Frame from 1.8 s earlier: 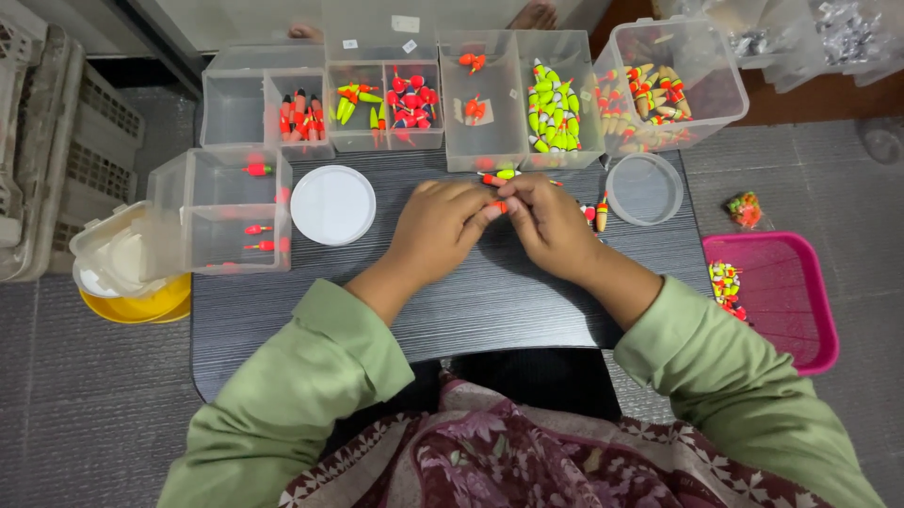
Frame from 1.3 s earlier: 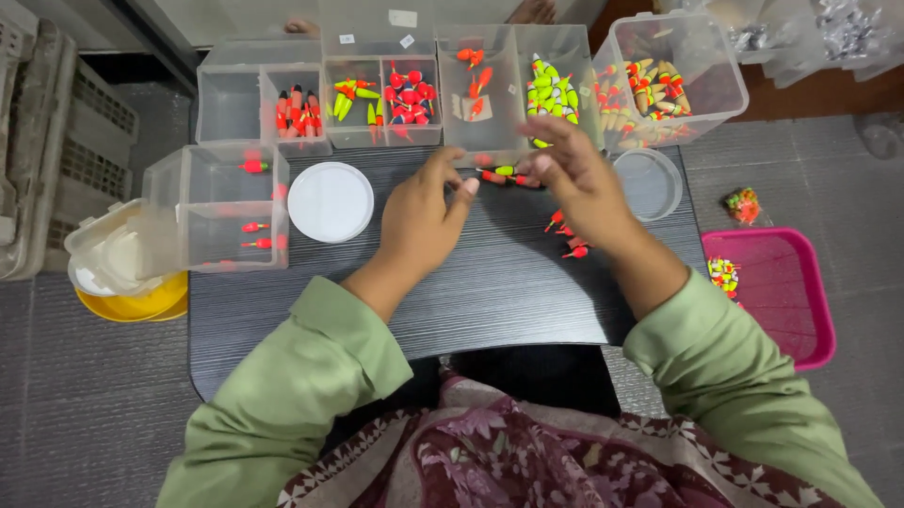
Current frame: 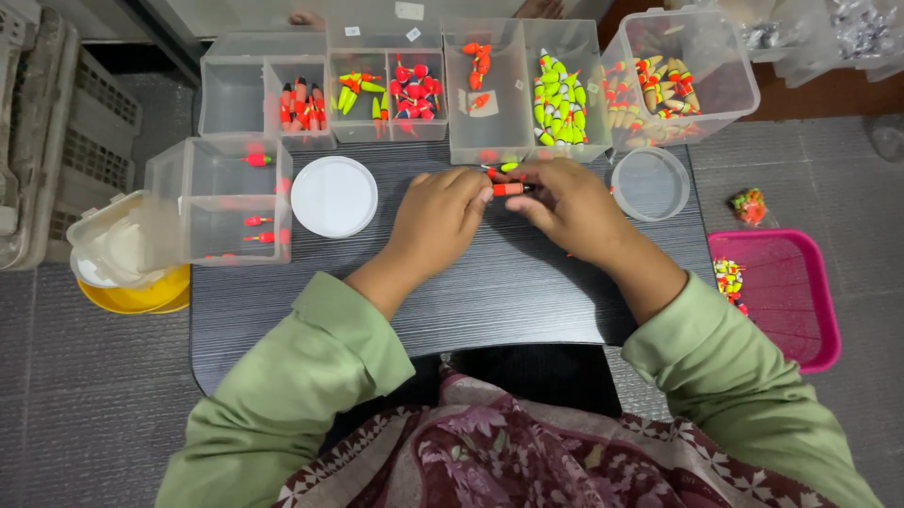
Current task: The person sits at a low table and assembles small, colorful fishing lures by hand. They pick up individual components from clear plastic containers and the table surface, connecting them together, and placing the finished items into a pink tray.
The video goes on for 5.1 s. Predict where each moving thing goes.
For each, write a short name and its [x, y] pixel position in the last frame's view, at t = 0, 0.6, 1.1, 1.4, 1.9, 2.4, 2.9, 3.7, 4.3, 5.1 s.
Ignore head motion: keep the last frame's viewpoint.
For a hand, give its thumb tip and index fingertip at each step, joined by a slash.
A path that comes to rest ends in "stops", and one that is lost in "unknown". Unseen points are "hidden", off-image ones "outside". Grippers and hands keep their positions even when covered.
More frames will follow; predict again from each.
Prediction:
long orange and black float: [510, 188] [505, 191] [506, 185] [506, 186] [502, 181] [337, 64] hidden hidden hidden hidden
left hand: [486, 192]/[489, 190] [485, 193]/[489, 188] [483, 188]/[485, 187] [482, 189]/[484, 189] [481, 186]/[483, 185] [316, 104]/[327, 106] [432, 146]/[427, 133] [496, 209]/[500, 200] stops
right hand: [507, 204]/[510, 175] [517, 191]/[516, 187] [512, 200]/[515, 177] [513, 199]/[517, 175] [522, 186]/[519, 174] [538, 178]/[539, 169] [546, 202]/[544, 185] [519, 191]/[519, 196] [508, 206]/[510, 167] [523, 196]/[523, 197]

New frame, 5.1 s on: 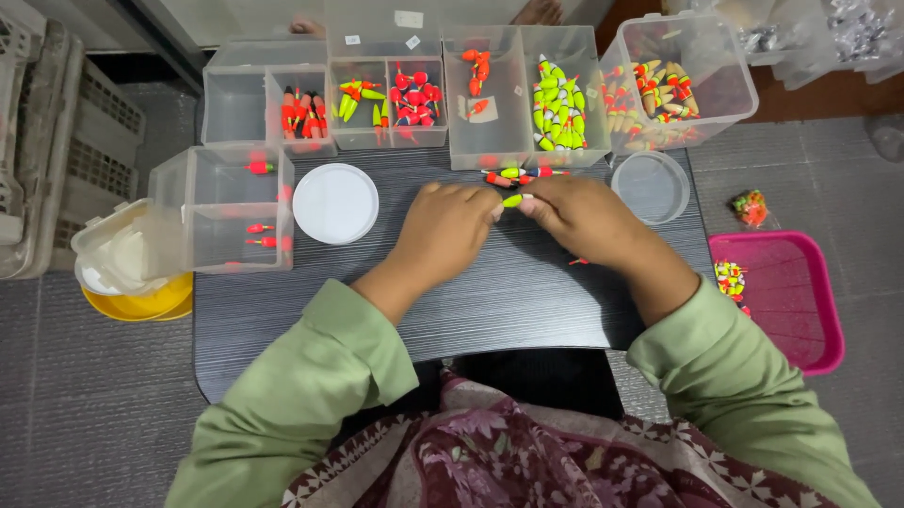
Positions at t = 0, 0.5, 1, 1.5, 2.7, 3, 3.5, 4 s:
slim orange and black float: hidden hidden hidden hidden [533, 189] [505, 204] [504, 196] [502, 196]
left hand: [490, 212]/[495, 209] [491, 208]/[493, 210] [495, 207]/[495, 212] [490, 206]/[494, 212] [496, 212]/[502, 187] [487, 208]/[492, 204] stops
right hand: [522, 201]/[522, 202] [518, 221]/[514, 202] [514, 205]/[512, 196] [506, 216]/[506, 190] [543, 200]/[549, 189] [514, 213]/[514, 202] [508, 197]/[515, 197] [514, 191]/[515, 186]

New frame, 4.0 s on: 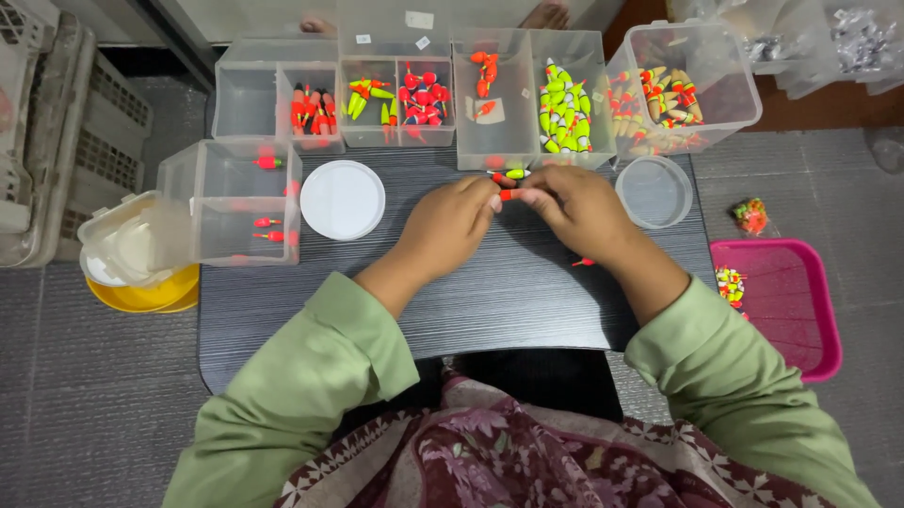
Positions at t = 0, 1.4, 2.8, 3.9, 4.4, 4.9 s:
round red and navy float: hidden hidden hidden [540, 216] [516, 204] [516, 202]
left hand: [493, 202]/[499, 199] [493, 202]/[501, 199] [383, 131]/[375, 124] [517, 227]/[520, 202] [504, 203]/[503, 205] [504, 201]/[503, 204]
right hand: [521, 191]/[522, 185] [522, 193]/[523, 195] [532, 188]/[528, 177] [541, 227]/[549, 213] [516, 210]/[513, 195] [515, 204]/[515, 194]

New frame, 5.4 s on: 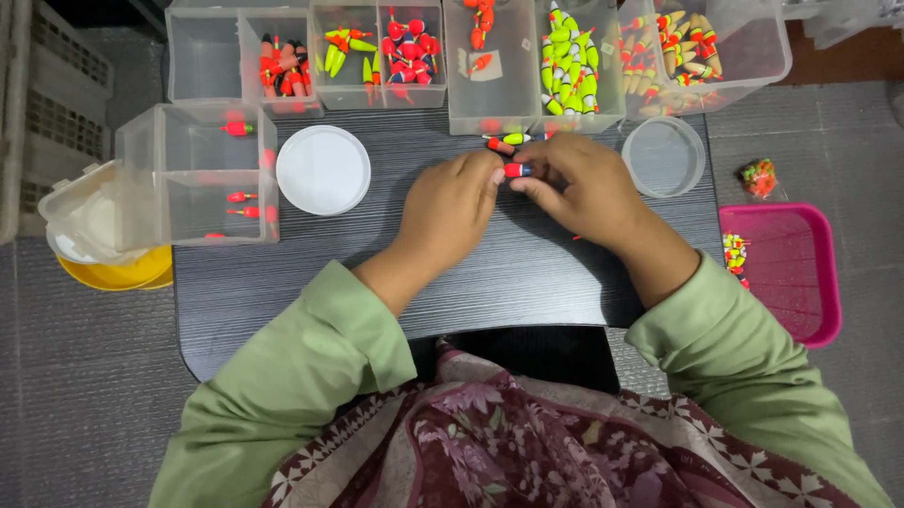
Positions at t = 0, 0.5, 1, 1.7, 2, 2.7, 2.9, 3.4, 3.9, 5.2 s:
round red and navy float: [516, 171] [517, 170] [516, 166] [513, 166] [514, 165] [443, 43] hidden hidden hidden hidden
dark gray lap table: [449, 220] [449, 220] [449, 220] [449, 220] [449, 220] [449, 220] [449, 220] [458, 222] [462, 214] [489, 226]
left hand: [499, 171]/[496, 174] [501, 168]/[500, 174] [500, 171]/[499, 171] [499, 167]/[498, 170] [500, 167]/[499, 172] [429, 68]/[424, 61] [399, 68]/[392, 62] [190, 283]/[177, 283] [194, 279]/[188, 281] [232, 324]/[200, 342]
right hand: [514, 182]/[515, 157] [511, 179]/[510, 163] [509, 174]/[508, 150] [515, 168]/[515, 155] [515, 167]/[514, 156] [555, 148]/[548, 129] [607, 170]/[612, 145] [702, 256]/[735, 234] [706, 236]/[729, 216] [737, 252]/[782, 202]

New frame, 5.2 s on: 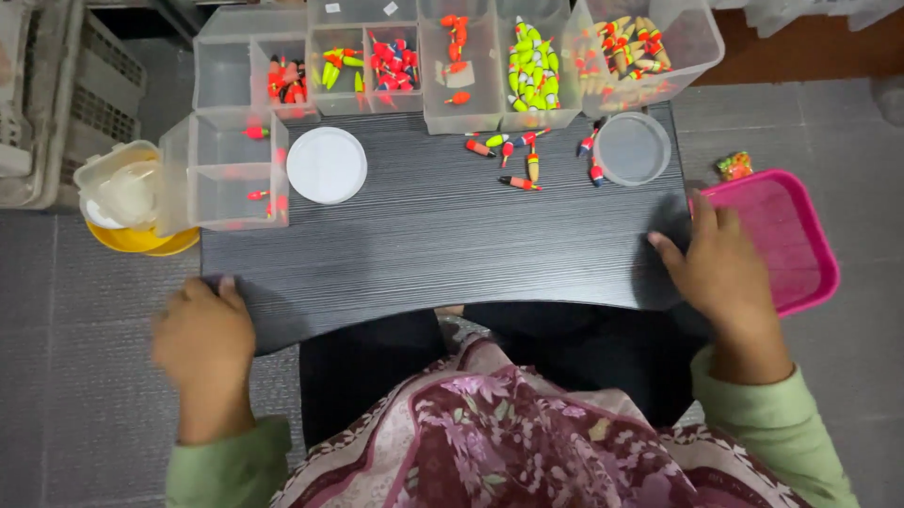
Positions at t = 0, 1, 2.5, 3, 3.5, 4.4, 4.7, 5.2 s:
round red and navy float: [596, 174] [596, 174] [489, 178] stops
dark gray lap table: [445, 209] [429, 200] stops
left hand: [226, 282]/[200, 295] [498, 247]/[500, 244] [462, 173]/[470, 177] [471, 166]/[476, 175] [469, 163]/[476, 169] [468, 156]/[471, 171] stops
right hand: [653, 237]/[695, 196] [597, 154]/[609, 134] [483, 178]/[488, 167] [481, 169]/[488, 162] [474, 177]/[481, 145] [476, 175]/[482, 158] stops

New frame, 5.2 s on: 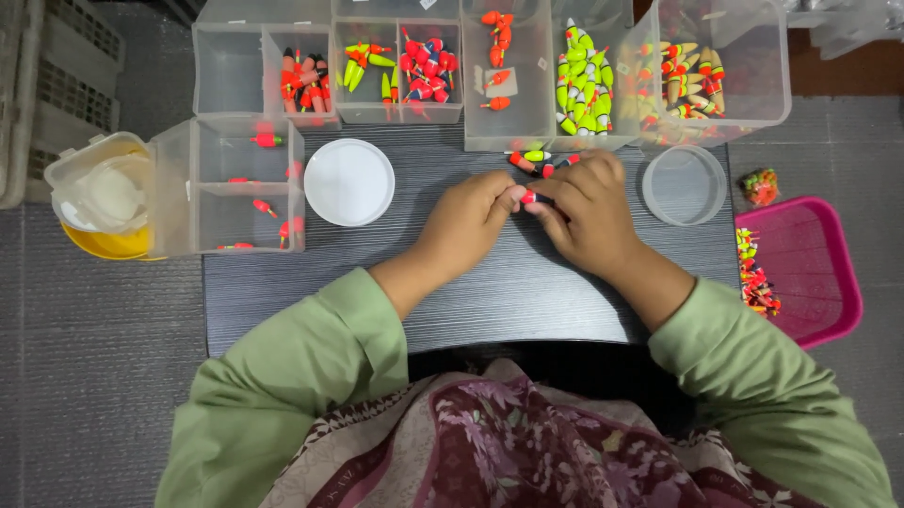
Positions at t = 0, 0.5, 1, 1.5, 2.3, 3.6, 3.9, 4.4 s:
round red and navy float: [530, 198] [532, 199] [441, 86] hidden hidden hidden hidden hidden
round red and navy float: hidden hidden [624, 226] [615, 221] [536, 206] [536, 196] stops
left hand: [519, 186]/[516, 203] [524, 189]/[519, 208] [431, 96]/[444, 101] [535, 197]/[543, 179] [518, 204]/[520, 202] [520, 197]/[523, 197] stops
right hand: [527, 205]/[531, 186] [527, 205]/[534, 189] [619, 157]/[615, 138] [618, 229]/[629, 222] [535, 210]/[538, 198] [533, 206]/[535, 182] [532, 204]/[539, 186] [529, 207]/[539, 179]

